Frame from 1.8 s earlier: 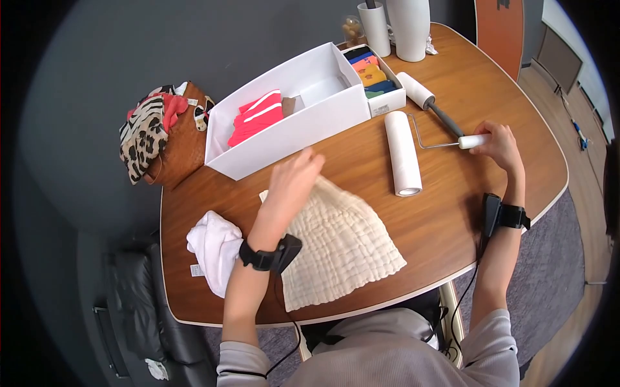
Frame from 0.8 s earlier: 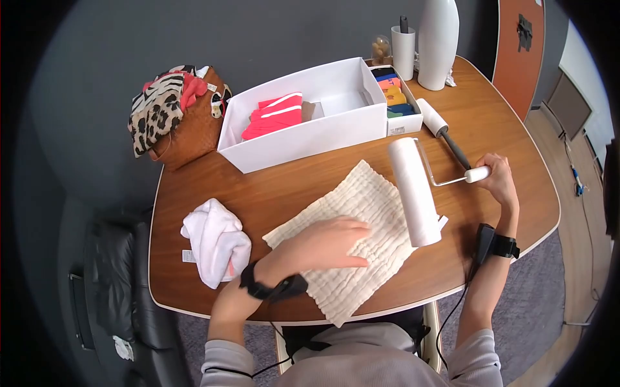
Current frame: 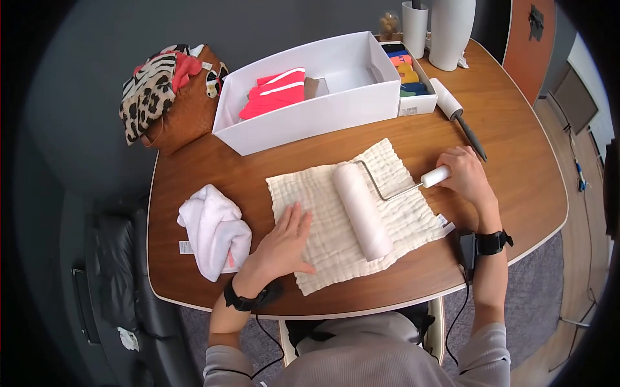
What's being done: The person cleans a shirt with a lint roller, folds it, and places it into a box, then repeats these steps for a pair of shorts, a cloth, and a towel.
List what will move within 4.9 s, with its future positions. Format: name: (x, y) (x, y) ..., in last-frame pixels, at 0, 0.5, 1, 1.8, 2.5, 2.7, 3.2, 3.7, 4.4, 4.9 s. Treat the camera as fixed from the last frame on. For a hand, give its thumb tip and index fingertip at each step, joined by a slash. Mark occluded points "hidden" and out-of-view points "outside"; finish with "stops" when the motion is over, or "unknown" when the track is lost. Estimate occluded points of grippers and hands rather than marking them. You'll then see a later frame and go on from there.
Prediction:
cream muslin cloth: (347, 221) (339, 212) (339, 212) (339, 212) (339, 212) (339, 212) (339, 212) (339, 212) (336, 211) (348, 207)
large lint roller with white handle: (361, 211) (420, 189) (423, 187) (423, 196) (422, 211) (408, 210) (389, 219) (396, 202) (378, 203) (375, 204)
left hand: (308, 271)/(307, 210) (300, 266)/(306, 206) (297, 266)/(305, 207) (302, 247)/(294, 201) (394, 215)/(399, 167) (395, 218)/(398, 168) (326, 165)/(347, 157) (302, 236)/(307, 215) (305, 239)/(305, 222) (301, 239)/(300, 227)
right hand: (441, 179)/(444, 170) (497, 154)/(498, 149) (504, 147)/(506, 138) (343, 169)/(314, 167) (467, 138)/(463, 137) (473, 149)/(465, 145) (373, 192)/(350, 163) (414, 184)/(420, 189) (415, 183)/(420, 186) (416, 178)/(430, 186)

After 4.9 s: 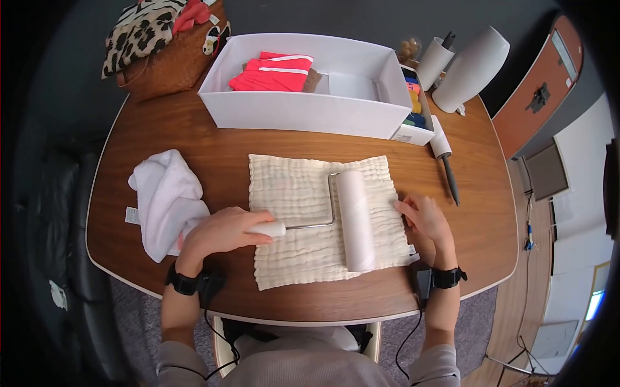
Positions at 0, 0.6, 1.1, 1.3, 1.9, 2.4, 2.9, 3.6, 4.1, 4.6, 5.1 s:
cream muslin cloth: (327, 218) (329, 219) (353, 215) (356, 215) (365, 220) (365, 220) (365, 220) (365, 220) (365, 220) (392, 228) (398, 272)
large lint roller with white handle: (356, 222) (348, 221) (327, 221) (312, 224) (282, 225) (413, 207) (375, 201) (303, 207) (306, 207) (355, 213) (343, 235)
left hand: (271, 241)/(270, 225) (271, 235)/(257, 230) (249, 239)/(235, 237) (231, 246)/(221, 243) (193, 249)/(190, 234) (341, 210)/(331, 197) (304, 210)/(298, 201) (225, 228)/(218, 221) (224, 229)/(218, 217) (252, 196)/(254, 176) (320, 173)/(332, 164)
right hand: (397, 205)/(405, 215) (406, 233)/(415, 232) (430, 228)/(435, 229) (433, 228)/(438, 227) (429, 220)/(440, 216) (419, 231)/(423, 194) (420, 238)/(424, 191) (417, 240)/(421, 190) (416, 241)/(421, 191) (414, 237)/(423, 190) (314, 179)/(321, 159)

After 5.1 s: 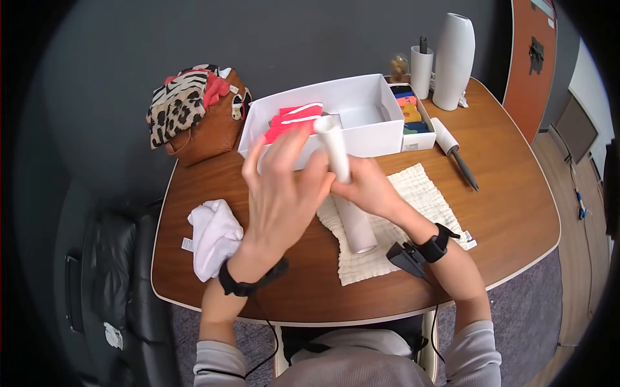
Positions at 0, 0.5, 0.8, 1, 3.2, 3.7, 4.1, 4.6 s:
cream muslin cloth: (392, 230) (377, 223) (367, 222) (341, 228) stops
large lint roller with white handle: (354, 218) (342, 215) (363, 208) (387, 200) (427, 219) (457, 212) (325, 218) (322, 205)
left hand: (320, 174)/(321, 163) (348, 250)/(330, 209) (333, 265)/(323, 209) (324, 269)/(321, 210) unknown
right hand: (329, 186)/(332, 172) (388, 150)/(387, 159) (430, 154)/(426, 160) (455, 152)/(448, 159) (500, 153)/(494, 169) (530, 152)/(523, 164) (393, 123)/(384, 136) (365, 126)/(363, 133)

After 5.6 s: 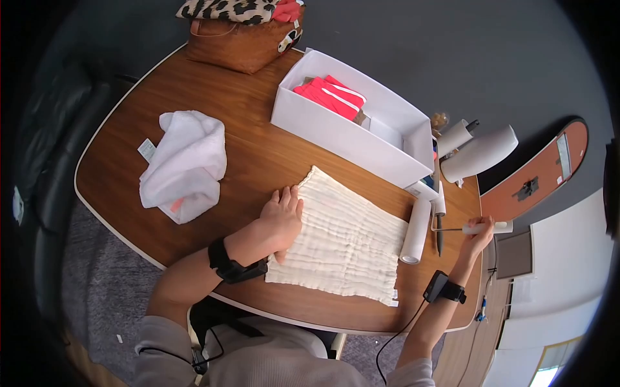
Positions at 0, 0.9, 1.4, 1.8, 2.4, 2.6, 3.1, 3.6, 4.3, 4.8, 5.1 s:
large lint roller with white handle: (416, 230) (364, 244) (405, 254) (426, 256) (358, 266) (396, 271) (436, 267) (342, 257) (368, 257) (316, 242) (356, 240)
right hand: (490, 216)/(482, 222) (449, 220)/(444, 225) (484, 237)/(478, 241) (497, 234)/(487, 242) (422, 252)/(428, 255) (430, 254)/(438, 259) (500, 259)/(499, 260) (356, 234)/(373, 221) (369, 272)/(379, 220) (372, 274)/(384, 221) (372, 275)/(384, 222)

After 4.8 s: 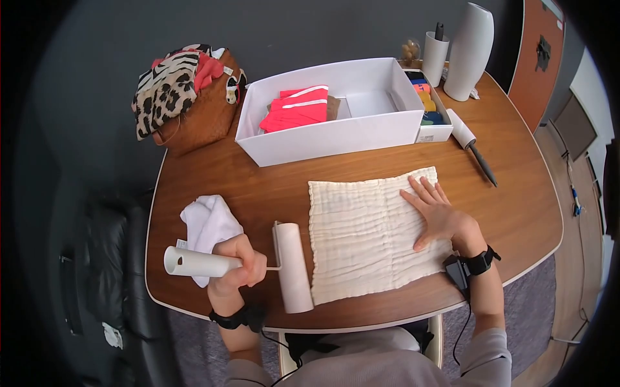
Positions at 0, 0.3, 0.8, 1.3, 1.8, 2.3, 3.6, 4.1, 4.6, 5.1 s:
large lint roller with white handle: (294, 268) (304, 259) (379, 215) (292, 222) (386, 213) (351, 209) (305, 259) (366, 269) (379, 222) (377, 215)
left hand: (242, 269)/(242, 267) (226, 250)/(225, 251) (334, 170)/(329, 183) (239, 177)/(238, 190) (340, 160)/(333, 172) (297, 158)/(294, 169) (242, 231)/(242, 239) (368, 227)/(364, 212) (346, 193)/(324, 165) (340, 254)/(334, 194)
right hand: (419, 250)/(404, 191) (419, 251)/(404, 191) (419, 249)/(407, 192) (419, 251)/(407, 193) (419, 249)/(414, 186) (420, 247)/(415, 188) (420, 248)/(414, 187) (408, 253)/(399, 176) (407, 158)/(406, 148) (456, 139)/(453, 155)

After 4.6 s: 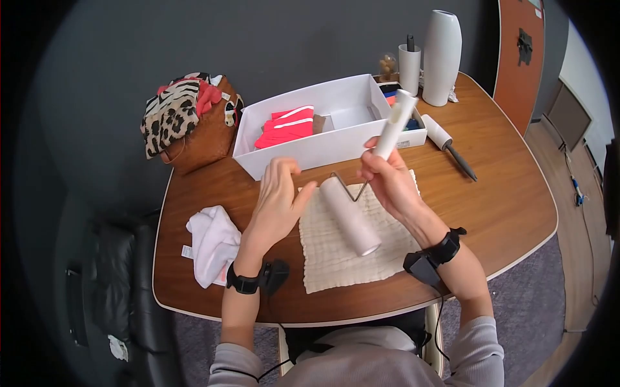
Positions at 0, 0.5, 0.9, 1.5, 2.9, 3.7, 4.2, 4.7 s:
large lint roller with white handle: (350, 216) (349, 210) (413, 192) (340, 237) (461, 111) (459, 118) (458, 126) (458, 126)
left hand: (317, 191)/(299, 170) (327, 253)/(319, 199) (326, 254)/(318, 200) (327, 255)/(316, 199) (326, 257)/(316, 200) (326, 257)/(316, 198) (328, 256)/(317, 199) (356, 267)/(386, 257)
right hand: (364, 157)/(364, 149) (412, 137)/(412, 151) (477, 122)/(478, 137) (443, 158)/(437, 182) (529, 118)/(523, 118) (508, 159)/(495, 157) (483, 157)/(475, 156) (402, 182)/(408, 173)

